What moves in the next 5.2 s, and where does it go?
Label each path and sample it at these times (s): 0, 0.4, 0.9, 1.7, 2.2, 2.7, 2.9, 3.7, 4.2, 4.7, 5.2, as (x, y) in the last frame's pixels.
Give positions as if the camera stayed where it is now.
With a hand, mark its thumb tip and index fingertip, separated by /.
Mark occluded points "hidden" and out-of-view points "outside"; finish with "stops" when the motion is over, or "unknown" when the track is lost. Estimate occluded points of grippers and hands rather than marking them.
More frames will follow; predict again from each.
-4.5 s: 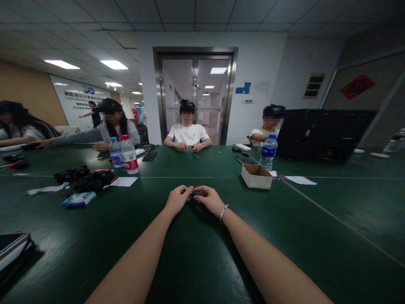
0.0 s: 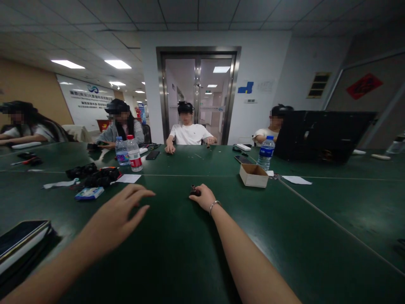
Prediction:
left hand: (147, 212)/(150, 197) (195, 187)/(197, 185) (193, 188)/(193, 185) (193, 186)/(193, 186) (192, 184)/(192, 188) (192, 184)/(192, 189) (193, 187)/(193, 186) (193, 187)/(192, 184) (193, 186)/(192, 183) (194, 187)/(192, 184) (194, 189)/(193, 185)
right hand: (189, 197)/(193, 194) (193, 193)/(193, 190) (196, 192)/(197, 185) (199, 186)/(199, 181) (199, 188)/(199, 181) (199, 188)/(198, 182) (199, 185)/(199, 182) (197, 185)/(199, 181) (197, 183)/(199, 187) (196, 186)/(198, 183) (197, 182)/(201, 189)

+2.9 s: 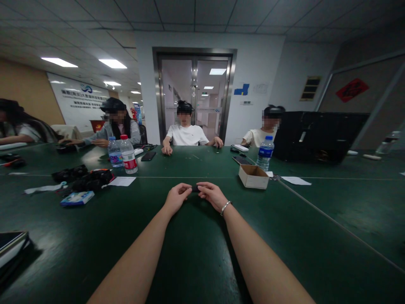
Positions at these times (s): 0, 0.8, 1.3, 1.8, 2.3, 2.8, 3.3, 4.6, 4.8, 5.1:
right hand: (198, 188)/(198, 185) (196, 188)/(198, 184) (196, 185)/(198, 189) (194, 189)/(197, 185) (196, 184)/(200, 192) (195, 185)/(197, 190) (193, 188)/(196, 190) (192, 189)/(195, 188) (194, 185)/(196, 194) (194, 184)/(197, 195)

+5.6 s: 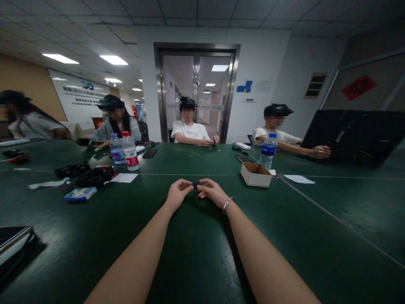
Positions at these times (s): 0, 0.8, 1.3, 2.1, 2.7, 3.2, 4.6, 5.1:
right hand: (197, 186)/(199, 184) (198, 183)/(201, 189) (199, 189)/(201, 186) (199, 192)/(200, 187) (199, 192)/(200, 187) (199, 193)/(199, 187) (196, 189)/(196, 186) (195, 195)/(196, 189)

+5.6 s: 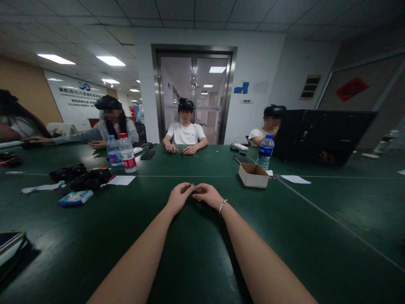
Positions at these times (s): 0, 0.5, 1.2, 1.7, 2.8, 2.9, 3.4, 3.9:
left hand: (194, 188)/(193, 187) (195, 189)/(193, 190) (189, 181)/(189, 187) (187, 181)/(187, 188) (190, 186)/(188, 188) (190, 186)/(189, 188) (191, 188)/(189, 185) (192, 188)/(191, 187)
right hand: (192, 197)/(194, 192) (192, 197)/(194, 192) (191, 190)/(190, 186) (189, 190)/(189, 187) (193, 191)/(195, 184) (192, 190)/(194, 185) (194, 187)/(197, 183) (195, 183)/(199, 190)

